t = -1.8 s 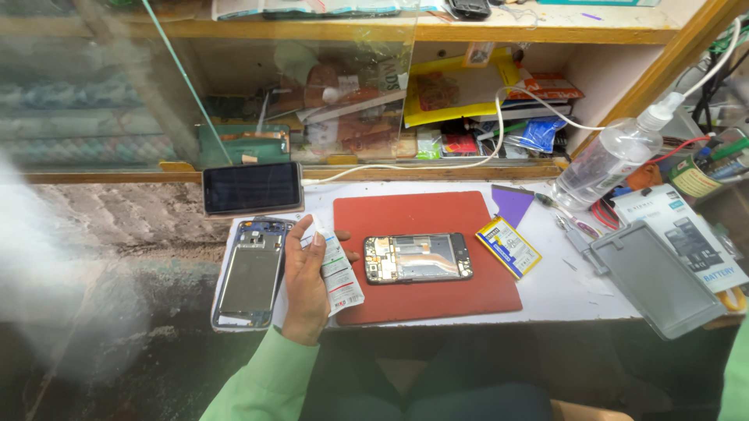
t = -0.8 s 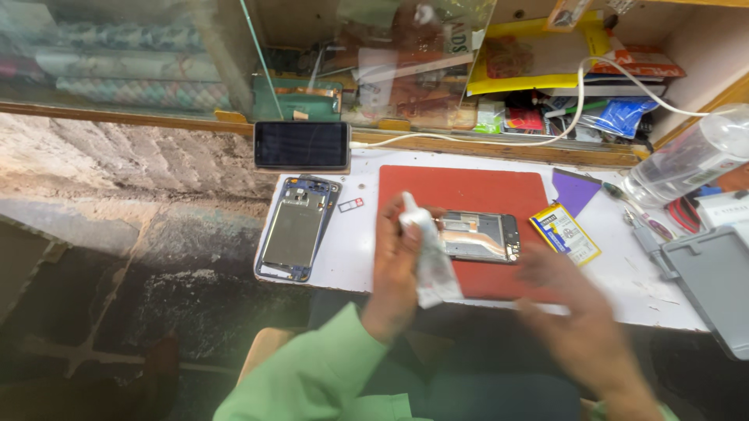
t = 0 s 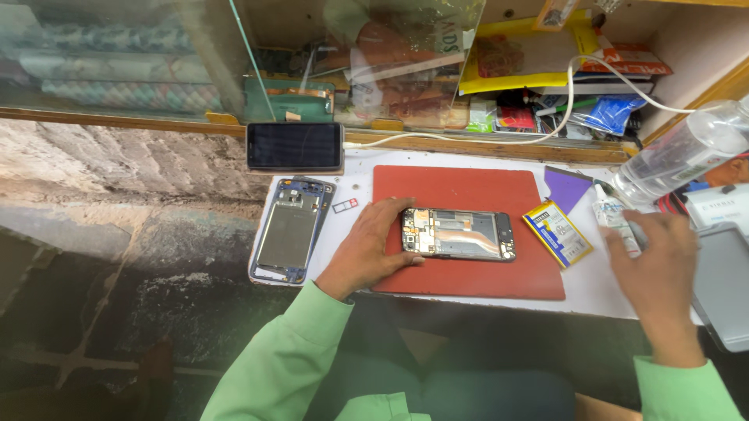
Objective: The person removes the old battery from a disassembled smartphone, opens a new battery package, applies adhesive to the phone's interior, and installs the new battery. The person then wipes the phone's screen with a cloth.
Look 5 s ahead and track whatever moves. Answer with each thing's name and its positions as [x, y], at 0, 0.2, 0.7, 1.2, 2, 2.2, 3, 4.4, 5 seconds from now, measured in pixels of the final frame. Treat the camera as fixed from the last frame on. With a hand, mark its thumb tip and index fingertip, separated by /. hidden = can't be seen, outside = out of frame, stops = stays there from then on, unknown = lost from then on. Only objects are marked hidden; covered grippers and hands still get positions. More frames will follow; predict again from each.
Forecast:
yellow-edged phone battery: [557, 234] [552, 230] [577, 223] [510, 215] [474, 229] [474, 230] [478, 231] [483, 216] [476, 228]
left hand: [421, 262]/[410, 199] [419, 263]/[408, 197] [416, 263]/[410, 196] [442, 232]/[442, 216] [442, 208]/[451, 201] [449, 208]/[451, 203] [451, 208]/[450, 206] [455, 260]/[452, 257] [446, 260]/[451, 257]
right hand: [601, 235]/[624, 221] [540, 253]/[568, 215] [562, 231]/[577, 202] [524, 219]/[518, 185] [480, 226]/[466, 206] [481, 225]/[463, 208] [486, 224]/[472, 205] [496, 212]/[493, 195] [484, 220]/[476, 208]

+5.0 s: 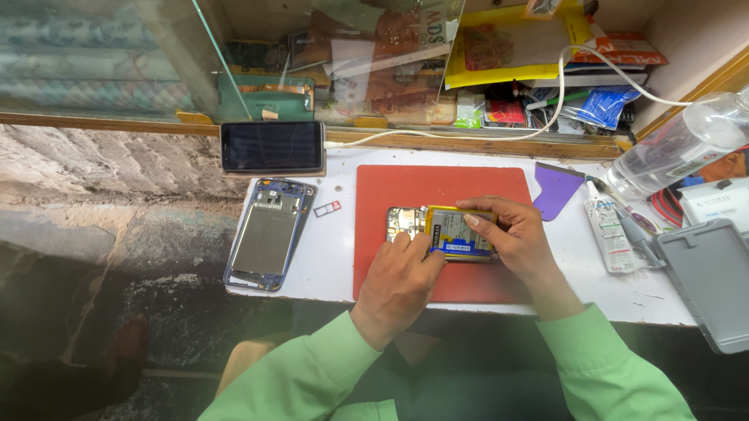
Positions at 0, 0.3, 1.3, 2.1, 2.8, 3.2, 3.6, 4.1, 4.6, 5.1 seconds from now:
yellow-edged phone battery: [460, 233] [458, 233] [458, 233] [450, 234] [451, 232] [451, 235] [468, 188] [457, 170] [458, 174] [460, 176]
opened smartphone with exposed circuit board: [442, 235] [445, 234] [443, 235] [442, 236] [441, 233] [437, 235] [464, 175] [458, 158] [459, 164] [461, 163]
left hand: [430, 264]/[436, 261] [429, 232]/[416, 220] [455, 207]/[451, 203] [456, 209]/[449, 204] [405, 256]/[408, 187] [403, 267]/[407, 202] [413, 191]/[389, 113] [455, 159]/[460, 144] stops
right hand: [472, 220]/[463, 207] [471, 219]/[462, 207] [468, 221]/[463, 205] [460, 249]/[450, 242] [460, 266]/[452, 253] [458, 244]/[453, 197] [476, 196]/[477, 175] [502, 146]/[500, 138] [484, 161]/[495, 149] [477, 164]/[481, 151]

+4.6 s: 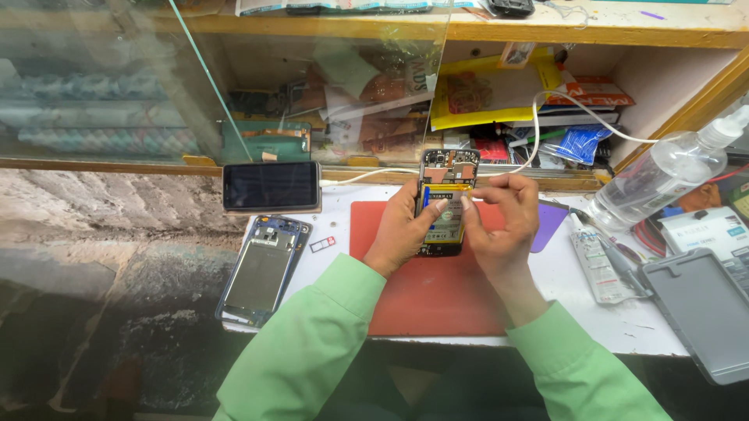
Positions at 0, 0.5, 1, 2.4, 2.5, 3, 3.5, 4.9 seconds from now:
left hand: [443, 201]/[446, 186] [445, 203]/[446, 186] [445, 204]/[446, 188] [443, 199]/[445, 185] [441, 199]/[443, 180] [446, 184]/[440, 183] stops
right hand: [469, 201]/[478, 190] [462, 204]/[465, 192] [462, 196]/[469, 185] [456, 209]/[452, 192] [457, 210]/[451, 192] [461, 222]/[446, 203] [474, 176]/[474, 168] [463, 176]/[469, 164]

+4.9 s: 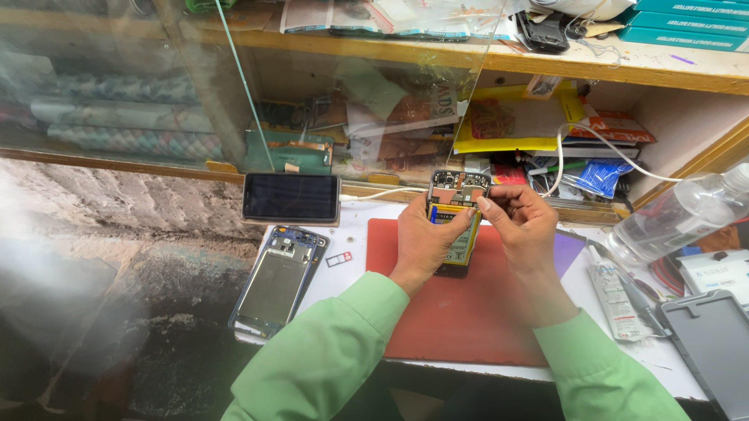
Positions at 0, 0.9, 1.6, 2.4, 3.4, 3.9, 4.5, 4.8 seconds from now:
yellow-edged phone battery: [454, 234] [455, 235] [466, 238] [467, 238] [458, 235] [463, 283] [457, 294] [452, 296]
opened smartphone with exposed circuit board: [455, 223] [457, 223] [468, 226] [470, 227] [455, 227] [453, 279] [449, 292] [446, 294]
left hand: [471, 211]/[463, 204] [466, 214]/[461, 202] [475, 220]/[471, 205] [471, 214]/[468, 200] [447, 207]/[450, 201] [410, 270]/[387, 239] [443, 325]/[445, 261] [444, 325]/[444, 270]
right hand: [485, 203]/[490, 192] [485, 206]/[490, 195] [481, 207]/[496, 173] [492, 209]/[500, 182] [461, 236]/[491, 185] [468, 323]/[482, 236] [466, 331]/[465, 265] [465, 321]/[457, 276]

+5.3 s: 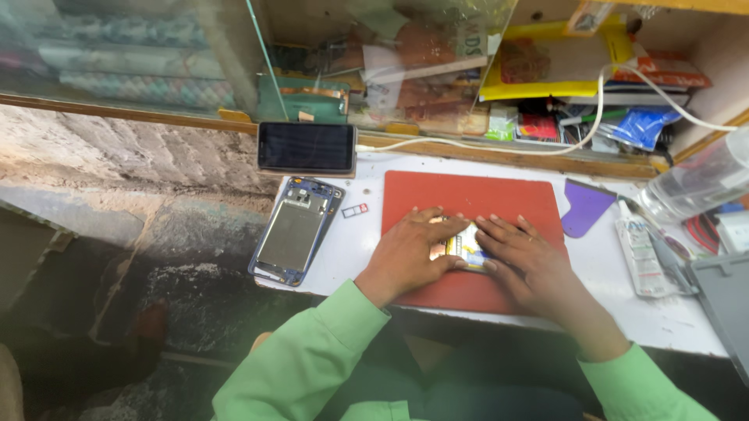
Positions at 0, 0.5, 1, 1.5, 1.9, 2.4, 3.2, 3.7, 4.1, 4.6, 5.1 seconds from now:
yellow-edged phone battery: [470, 246] [491, 249] stops
gray plastic tray: [726, 310] [726, 310] [726, 310] [726, 310] [726, 310] [726, 310] [726, 310] outside outside outside outside
left hand: [460, 264]/[465, 223] [433, 279]/[424, 209] [458, 289]/[447, 226] [458, 288]/[444, 230] [456, 288]/[446, 242] [447, 273]/[437, 215] [439, 318]/[433, 229] [435, 311]/[427, 224] [436, 310]/[428, 227] [436, 312]/[427, 227] [445, 300]/[425, 227]
right hand: [487, 266]/[475, 236] [519, 249]/[519, 222] [528, 247]/[531, 230] [527, 249]/[532, 232] [528, 251]/[533, 234] [586, 332]/[582, 326] [593, 327]/[616, 292] [720, 352]/outside outside [737, 266]/outside [728, 299]/outside

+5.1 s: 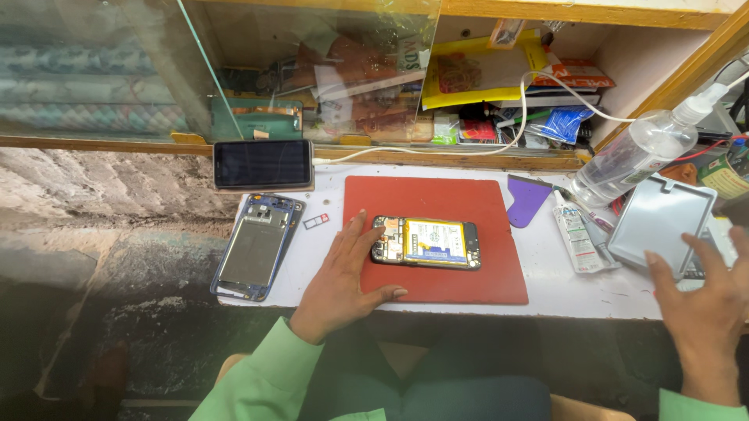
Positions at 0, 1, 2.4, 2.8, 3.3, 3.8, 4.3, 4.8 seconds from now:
gray plastic tray: [661, 225] outside [657, 263] stops
orange cloth: [680, 173] [680, 173] hidden [471, 270] [481, 273] [476, 270] [430, 269] [437, 280]
left hand: [404, 295]/[379, 228] [399, 282]/[376, 224] [391, 272]/[375, 219] [437, 277]/[422, 239] [470, 255]/[468, 255] [455, 251]/[456, 242] [415, 248]/[418, 252] [429, 271]/[440, 268]
right hand: [652, 266]/[688, 255] outside unknown

